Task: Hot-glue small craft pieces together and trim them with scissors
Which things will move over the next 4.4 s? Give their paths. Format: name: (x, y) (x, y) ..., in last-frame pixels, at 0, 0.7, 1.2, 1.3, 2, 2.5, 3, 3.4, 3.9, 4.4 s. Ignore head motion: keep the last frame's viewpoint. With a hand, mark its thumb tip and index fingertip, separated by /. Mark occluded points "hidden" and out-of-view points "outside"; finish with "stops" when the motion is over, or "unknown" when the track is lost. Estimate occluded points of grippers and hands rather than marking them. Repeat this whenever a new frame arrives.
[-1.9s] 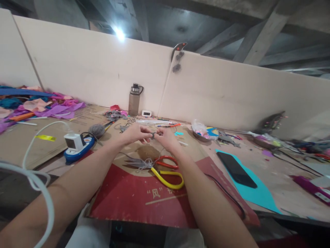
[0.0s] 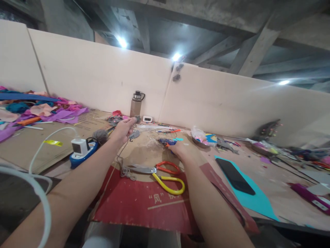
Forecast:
small gray yarn craft piece: (138, 119) (140, 122) (142, 124) (142, 124) (142, 125) (142, 124) (141, 123) (141, 121) (150, 128) (154, 129)
blue hot glue gun: (168, 143) (160, 126) (157, 127) (157, 127) (156, 128) (157, 128) (159, 127) (167, 137) (175, 145) (175, 145)
left hand: (137, 118)/(136, 121) (139, 123)/(138, 125) (141, 123)/(141, 125) (142, 123)/(142, 126) (143, 123)/(142, 126) (142, 123)/(142, 126) (141, 122)/(141, 125) (141, 122)/(141, 123) (149, 128)/(151, 127) (153, 130)/(153, 130)
right hand: (167, 144)/(168, 146) (157, 134)/(156, 131) (155, 136)/(154, 132) (155, 136)/(154, 132) (155, 136)/(154, 132) (155, 137)/(155, 131) (155, 136)/(156, 133) (164, 140)/(166, 141) (152, 133)/(157, 130) (156, 131)/(156, 132)

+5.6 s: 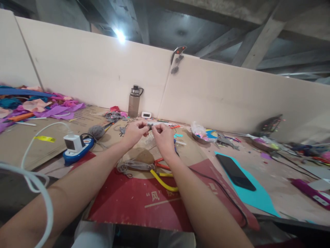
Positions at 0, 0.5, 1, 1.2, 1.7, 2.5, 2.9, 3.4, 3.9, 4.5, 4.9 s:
small gray yarn craft piece: (151, 126) (152, 130) (149, 132) (149, 129) (150, 129) (147, 128) (116, 113) (131, 112) (136, 116) (138, 119) (139, 120)
blue hot glue gun: (175, 141) (175, 141) (175, 141) (175, 141) (175, 141) (175, 141) (175, 141) (164, 140) (168, 120) (158, 122) (156, 123)
left hand: (150, 127)/(150, 129) (151, 128)/(152, 129) (148, 134)/(148, 135) (147, 131)/(146, 132) (151, 129)/(150, 130) (145, 129)/(145, 131) (116, 112)/(117, 111) (131, 113)/(129, 115) (135, 116)/(133, 118) (137, 120)/(136, 121) (138, 119)/(136, 122)
right hand: (154, 127)/(153, 130) (156, 128)/(156, 132) (153, 131)/(152, 130) (152, 131)/(152, 131) (152, 128)/(154, 131) (152, 131)/(151, 133) (125, 153)/(118, 155) (166, 144)/(168, 146) (165, 130)/(165, 124) (155, 132)/(154, 126) (155, 133)/(153, 129)

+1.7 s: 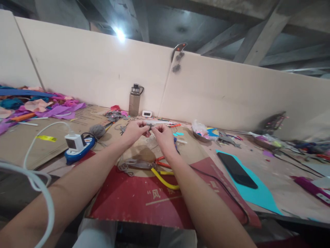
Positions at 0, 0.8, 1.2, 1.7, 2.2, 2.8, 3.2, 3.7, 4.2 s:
small gray yarn craft piece: (150, 127) (147, 127) (116, 111) (131, 111) (136, 115) (139, 118) stops
blue hot glue gun: (175, 139) (175, 139) (175, 139) (165, 138) (169, 119) (158, 121) (156, 122) stops
left hand: (151, 128)/(150, 129) (146, 128)/(146, 129) (116, 111)/(117, 110) (131, 111)/(130, 114) (135, 115)/(134, 117) (137, 118)/(136, 120) (138, 118)/(137, 121) stops
right hand: (153, 127)/(154, 129) (152, 130)/(151, 131) (125, 152)/(119, 154) (167, 143)/(169, 144) (165, 128)/(165, 123) (156, 130)/(154, 125) (155, 131)/(154, 127) stops

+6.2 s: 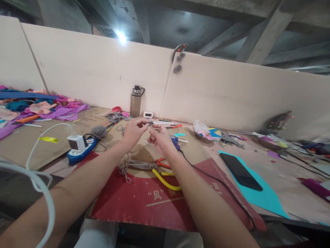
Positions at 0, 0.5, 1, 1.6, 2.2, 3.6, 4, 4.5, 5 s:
small gray yarn craft piece: (151, 123) (151, 124) (150, 125) (153, 125) (151, 131) (130, 112) (135, 113) (139, 116) (144, 119)
blue hot glue gun: (175, 141) (175, 141) (175, 141) (175, 141) (175, 141) (167, 139) (167, 122) (169, 122) (171, 138)
left hand: (148, 125)/(150, 124) (151, 125)/(150, 125) (151, 125)/(150, 126) (153, 128)/(153, 128) (150, 132)/(149, 135) (130, 113)/(128, 115) (135, 114)/(134, 117) (140, 118)/(138, 119) (144, 121)/(145, 121)
right hand: (149, 128)/(154, 126) (153, 126)/(153, 128) (154, 126)/(152, 131) (155, 126)/(156, 127) (153, 131)/(154, 132) (171, 143)/(172, 144) (164, 131)/(164, 127) (165, 131)/(164, 128) (174, 132)/(177, 134)

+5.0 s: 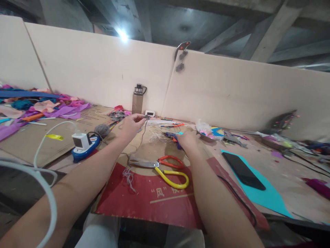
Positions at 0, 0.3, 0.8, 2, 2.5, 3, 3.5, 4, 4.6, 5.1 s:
small gray yarn craft piece: (147, 118) (152, 122) (156, 123) (137, 117) (138, 118) (140, 119) (141, 116) (142, 118) stops
scissors with yellow and red handles: (156, 165) (156, 165) (156, 165) (155, 165) (162, 165) (170, 132) (161, 129) stops
left hand: (147, 120)/(147, 120) (152, 125)/(152, 123) (156, 125)/(154, 126) (140, 118)/(139, 118) (140, 118)/(138, 118) (141, 120)/(140, 120) (139, 118)/(139, 119) (141, 119)/(141, 121) stops
right hand: (176, 131)/(179, 133) (155, 124)/(160, 124) (161, 125)/(160, 128) (172, 173)/(163, 168) (179, 179)/(166, 162) (170, 145)/(167, 133) (166, 140)/(164, 128) stops

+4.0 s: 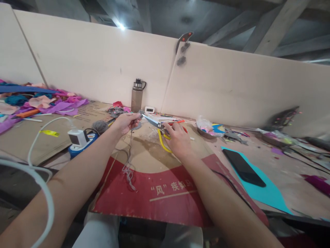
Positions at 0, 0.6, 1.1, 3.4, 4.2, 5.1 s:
blue hot glue gun: hidden hidden hidden (183, 115) (167, 118) (164, 121)
scissors with yellow and red handles: (160, 126) (159, 126) (159, 126) (148, 151) stops
right hand: (167, 135)/(163, 124) (167, 136)/(162, 123) (166, 136)/(162, 123) (178, 127)/(179, 128) (163, 128)/(162, 123) (162, 130)/(161, 125)

